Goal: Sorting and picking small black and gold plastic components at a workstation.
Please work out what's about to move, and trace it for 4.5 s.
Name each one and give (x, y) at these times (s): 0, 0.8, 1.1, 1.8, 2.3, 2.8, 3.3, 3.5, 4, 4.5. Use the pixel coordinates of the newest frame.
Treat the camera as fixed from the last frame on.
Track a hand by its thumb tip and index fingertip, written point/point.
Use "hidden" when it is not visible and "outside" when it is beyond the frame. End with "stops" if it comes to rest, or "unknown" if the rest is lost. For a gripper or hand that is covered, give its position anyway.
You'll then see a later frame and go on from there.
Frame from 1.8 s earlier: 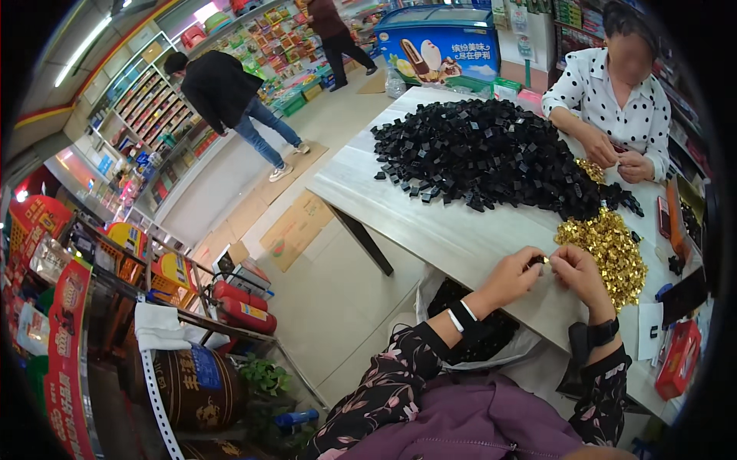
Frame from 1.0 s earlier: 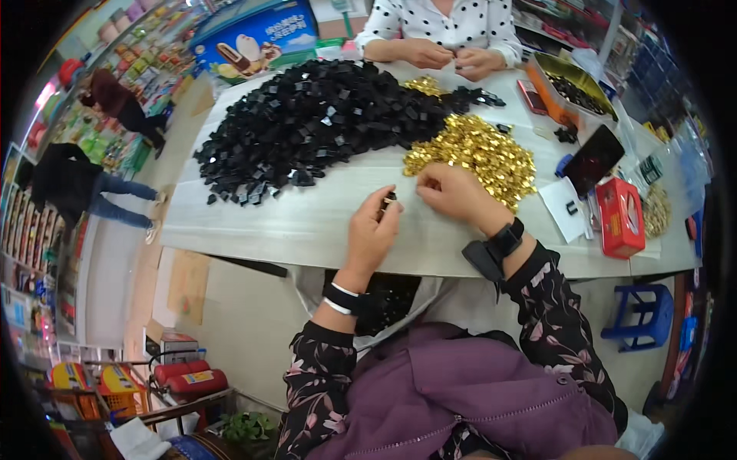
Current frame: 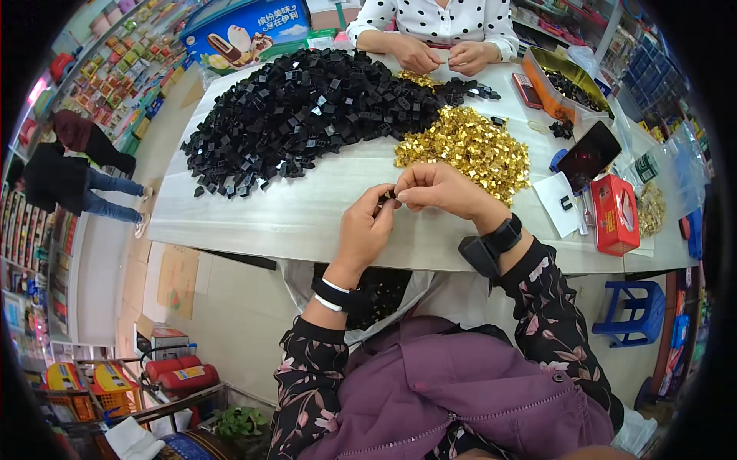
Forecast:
small black plastic piece: hidden hidden hidden (379, 138) (379, 196) (384, 196) (370, 189) (366, 193) (384, 192) (382, 196)
left hand: (392, 204)/(393, 190) (383, 196)/(388, 186) (356, 153)/(364, 156) (382, 143)/(376, 137) (389, 199)/(388, 188) (389, 202)/(390, 187) (382, 194)/(382, 182) (380, 192)/(375, 182) (391, 198)/(386, 185) (389, 201)/(389, 186)
right hand: (401, 195)/(399, 193) (392, 186)/(398, 191) (404, 176)/(407, 167) (413, 181)/(412, 179) (395, 190)/(394, 192) (395, 190)/(399, 196) (396, 178)/(400, 183) (401, 176)/(409, 171) (401, 179)/(399, 175) (399, 196)/(395, 187)

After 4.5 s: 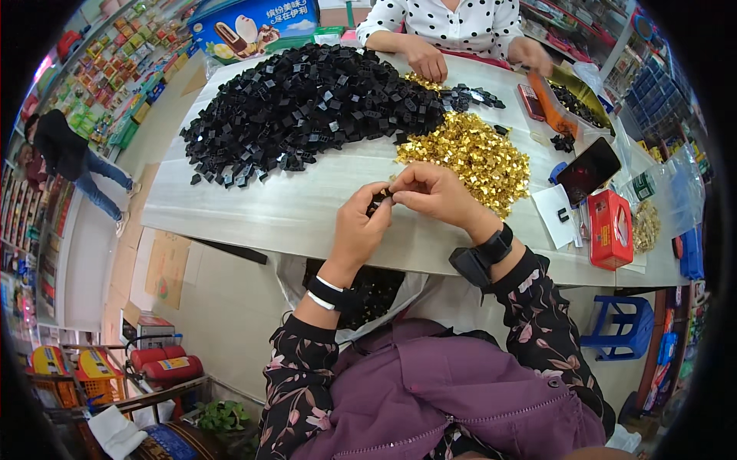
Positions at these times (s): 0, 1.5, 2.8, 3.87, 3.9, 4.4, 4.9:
small black plastic piece: hidden hidden (385, 198) (368, 192) (367, 192) (382, 194) (384, 198)
left hand: (389, 201)/(390, 186) (365, 121)/(365, 109) (387, 203)/(389, 189) (385, 192)/(379, 181) (383, 192)/(378, 180) (390, 200)/(390, 188) (390, 202)/(390, 191)
right hand: (399, 197)/(396, 187) (408, 199)/(409, 192) (397, 190)/(400, 198) (402, 192)/(403, 185) (402, 190)/(403, 185) (398, 187)/(399, 192) (397, 193)/(401, 201)

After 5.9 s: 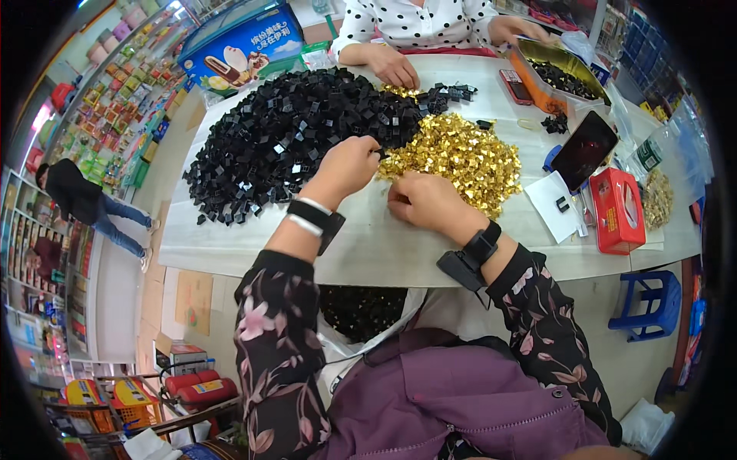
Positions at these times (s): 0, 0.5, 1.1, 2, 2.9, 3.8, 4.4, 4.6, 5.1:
small black plastic piece: (380, 152) (367, 150) (367, 212) (347, 210) (368, 213) (367, 211) (343, 206) hidden hidden
left hand: (375, 159)/(374, 150) (369, 159)/(360, 154) (373, 219)/(373, 208) (359, 211)/(356, 199) (370, 220)/(371, 205) (369, 219)/(372, 202) (342, 203)/(348, 196) (326, 171)/(329, 170) (342, 158)/(335, 146)
right hand: (395, 205)/(397, 198) (394, 200)/(394, 196) (378, 206)/(381, 211) (384, 182)/(387, 177) (376, 205)/(380, 210) (378, 199)/(386, 203) (386, 188)/(387, 186) (381, 193)/(378, 190) (378, 199)/(374, 193)

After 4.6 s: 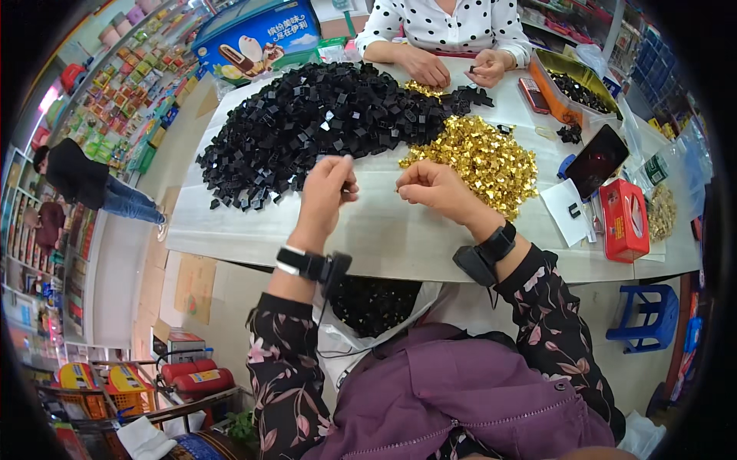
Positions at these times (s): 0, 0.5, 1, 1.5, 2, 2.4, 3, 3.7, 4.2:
small black plastic piece: hidden (364, 125) (386, 184) (386, 200) (388, 208) (391, 210) (371, 207) (386, 206) (389, 209)
left hand: (348, 163)/(350, 162) (362, 152)/(355, 139) (383, 190)/(382, 179) (388, 207)/(389, 195) (391, 215)/(392, 203) (393, 218)/(396, 204) (388, 209)/(380, 198) (391, 214)/(391, 198) (392, 215)/(396, 200)
right hand: (403, 188)/(399, 185) (399, 194)/(394, 188) (401, 186)/(393, 181) (400, 193)/(393, 189) (399, 201)/(398, 200) (399, 206)/(407, 212) (423, 192)/(430, 186) (400, 203)/(398, 201) (399, 205)/(406, 208)

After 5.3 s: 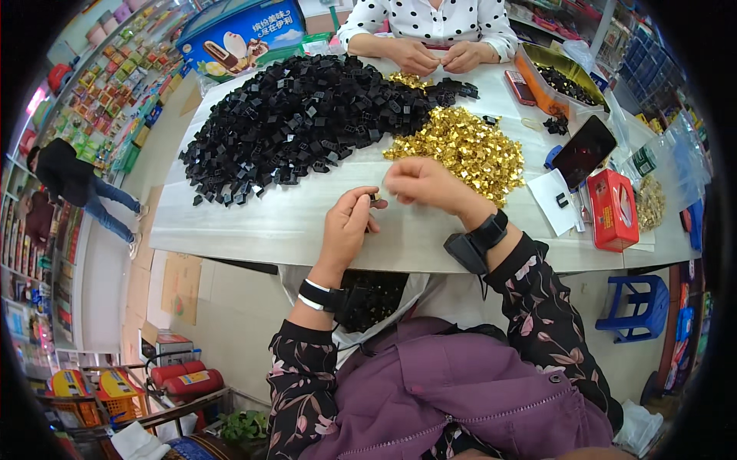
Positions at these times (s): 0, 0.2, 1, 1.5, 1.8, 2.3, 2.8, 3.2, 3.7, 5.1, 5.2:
small black plastic piece: hidden hidden hidden (368, 188) (366, 203) (370, 204) (369, 204) (356, 200) (374, 203) stops
left hand: (366, 198)/(375, 191) (360, 196)/(371, 189) (370, 141)/(365, 130) (372, 192)/(375, 185) (372, 210)/(373, 195) (374, 212)/(375, 198) (373, 211)/(376, 196) (370, 203)/(366, 189) (383, 204)/(378, 193) (380, 208)/(379, 195) (377, 211)/(377, 196)
right hand: (389, 181)/(391, 187) (409, 147)/(408, 153) (392, 193)/(393, 187) (384, 186)/(381, 183) (379, 194)/(375, 191) (384, 200)/(383, 200) (383, 195)/(386, 200) (395, 172)/(397, 165) (396, 187)/(397, 185) (388, 196)/(395, 207) (386, 198)/(394, 208)

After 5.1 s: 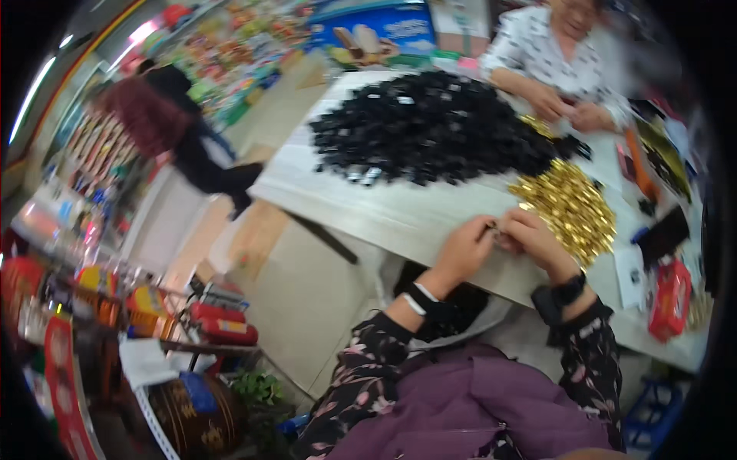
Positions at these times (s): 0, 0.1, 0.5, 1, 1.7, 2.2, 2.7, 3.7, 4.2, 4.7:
small black plastic piece: hidden hidden hidden hidden hidden hidden hidden (446, 189) (474, 223) (494, 227)
left hand: (492, 233)/(494, 221) (488, 234)/(491, 221) (488, 241)/(495, 228) (484, 234)/(492, 224) (482, 233)/(486, 222) (484, 236)/(489, 224) (442, 166)/(441, 172) (443, 193)/(440, 183) (481, 230)/(480, 220) (502, 230)/(504, 220)
right hand: (503, 224)/(504, 236) (500, 225)/(502, 236) (496, 230)/(497, 236) (499, 226)/(496, 233) (496, 223)/(495, 231) (494, 229)/(493, 236) (521, 205)/(522, 202) (519, 221)/(521, 218) (511, 221)/(512, 219) (510, 215)/(511, 220)

